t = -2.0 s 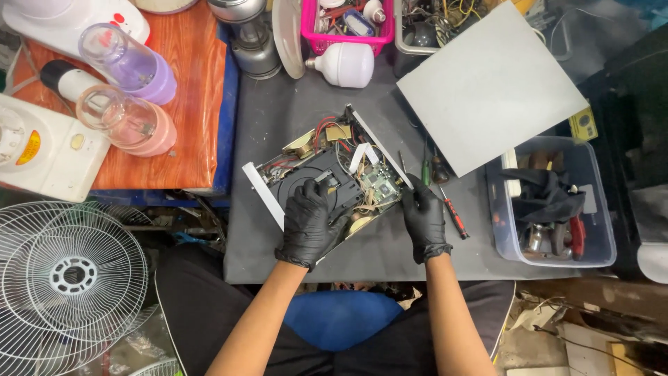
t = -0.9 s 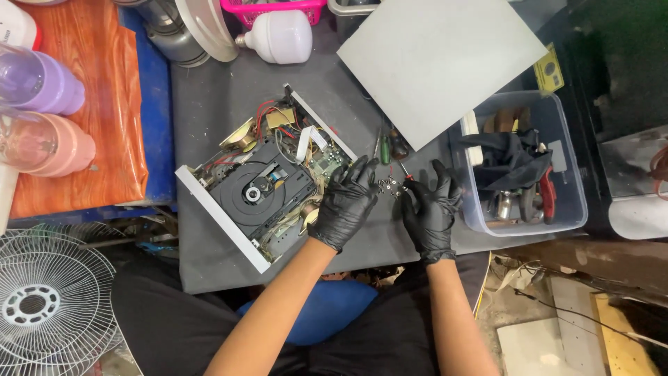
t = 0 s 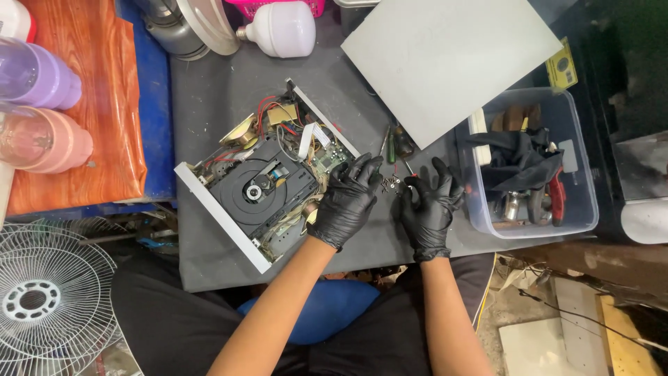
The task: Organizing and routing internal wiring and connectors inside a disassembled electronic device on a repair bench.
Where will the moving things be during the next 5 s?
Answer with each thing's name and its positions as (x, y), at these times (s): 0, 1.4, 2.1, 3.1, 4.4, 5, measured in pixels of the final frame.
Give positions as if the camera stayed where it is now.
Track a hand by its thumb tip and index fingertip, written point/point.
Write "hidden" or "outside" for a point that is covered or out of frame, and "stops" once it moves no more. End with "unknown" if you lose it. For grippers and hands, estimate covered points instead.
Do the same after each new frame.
open disc player chassis: (272, 178) (272, 178) (272, 178) (265, 194) (264, 206) (266, 201)
left hand: (371, 199)/(377, 180) (379, 202)/(380, 179) (226, 163)/(199, 138) (200, 177)/(181, 170) (244, 209)/(217, 184) (343, 168)/(348, 162)
right hand: (407, 191)/(406, 183) (394, 191)/(397, 191) (343, 165)/(345, 165) (338, 166)/(339, 169) (361, 179)/(359, 185) (345, 186)/(349, 190)

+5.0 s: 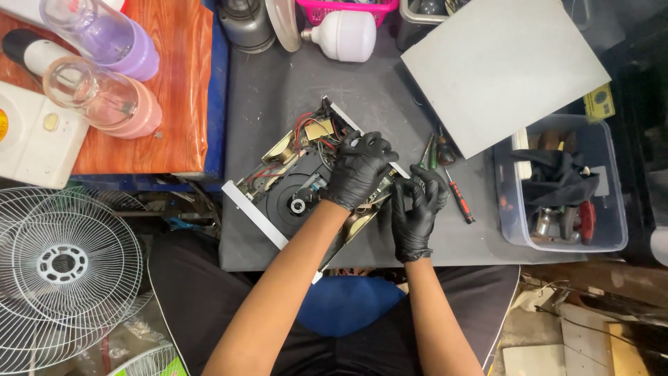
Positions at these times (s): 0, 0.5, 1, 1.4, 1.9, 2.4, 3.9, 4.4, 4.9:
open disc player chassis: (316, 189) (316, 188) (315, 188) (315, 188) (315, 187) (316, 187) (312, 206) stops
left hand: (389, 168)/(395, 162) (388, 168)/(396, 161) (388, 169)/(397, 161) (387, 170)/(395, 162) (388, 170)/(394, 164) (387, 166)/(396, 154) (343, 141)/(339, 139) (360, 151)/(361, 138) (361, 150)/(361, 140)
right hand: (396, 183)/(400, 186) (390, 177)/(394, 181) (389, 173)/(392, 180) (391, 173)/(393, 180) (392, 171)/(394, 179) (392, 174)/(396, 181) (356, 142)/(361, 150) (356, 144)/(363, 145) (356, 147)/(368, 134)

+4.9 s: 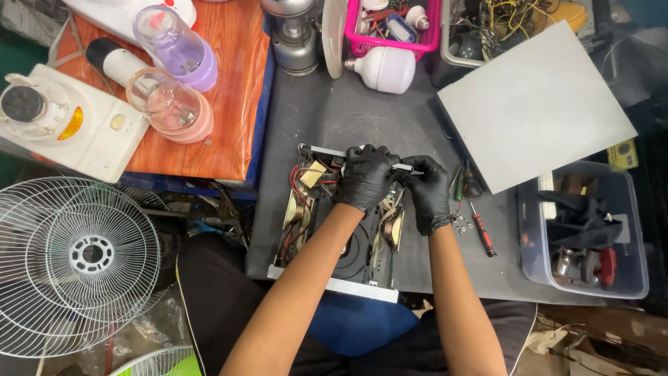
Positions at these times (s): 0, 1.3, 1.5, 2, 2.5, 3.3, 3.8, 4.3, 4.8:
right hand: (391, 172)/(403, 162) (395, 172)/(396, 173) (395, 172)/(397, 177) (390, 176)/(394, 180) (391, 177)/(396, 181) (398, 181)/(402, 182) (401, 179)/(406, 176) (399, 177)/(402, 174) (399, 178)/(400, 180)

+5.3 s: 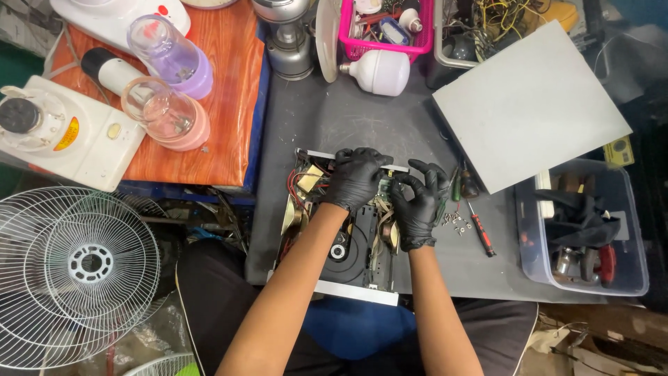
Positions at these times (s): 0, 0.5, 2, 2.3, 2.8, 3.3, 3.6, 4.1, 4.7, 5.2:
right hand: (398, 179)/(397, 182) (391, 176)/(393, 180) (392, 176)/(396, 180) (391, 174)/(395, 178) (390, 173)/(396, 178) (391, 174)/(397, 178) (389, 174)/(397, 179) (390, 178)/(396, 181) (410, 192)/(411, 188) (475, 232)/(479, 224)

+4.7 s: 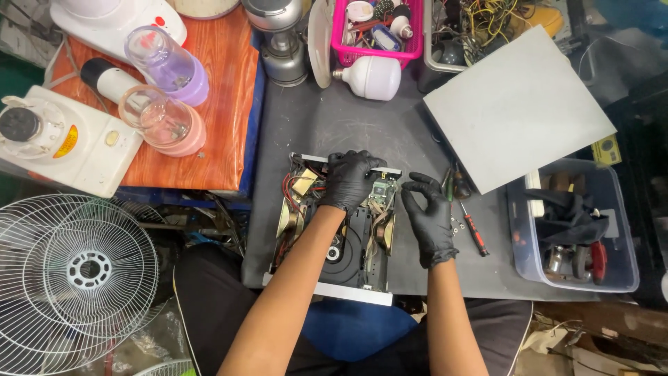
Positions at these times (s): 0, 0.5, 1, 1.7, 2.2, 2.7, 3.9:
red and black screwdriver: (473, 229) (470, 224) (482, 228) (388, 203) (387, 210) (389, 208) (386, 202)
right hand: (402, 192)/(403, 187) (469, 231)/(473, 223) (484, 233)/(484, 227) (386, 206)/(392, 206) (385, 206)/(388, 206) (384, 202)/(390, 203) (387, 203)/(387, 200)

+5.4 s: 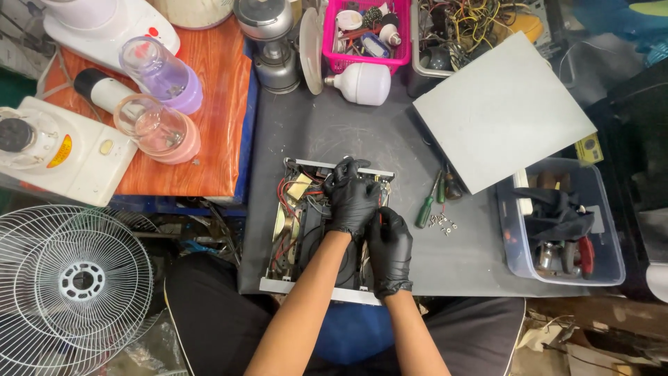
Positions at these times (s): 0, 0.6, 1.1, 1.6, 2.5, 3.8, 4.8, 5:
right hand: (375, 216)/(379, 209) (373, 221)/(386, 210) (369, 220)/(384, 208) (371, 217)/(380, 211) (364, 229)/(379, 209) (378, 219)/(378, 218) (369, 222)/(377, 212) (372, 221)/(378, 217)

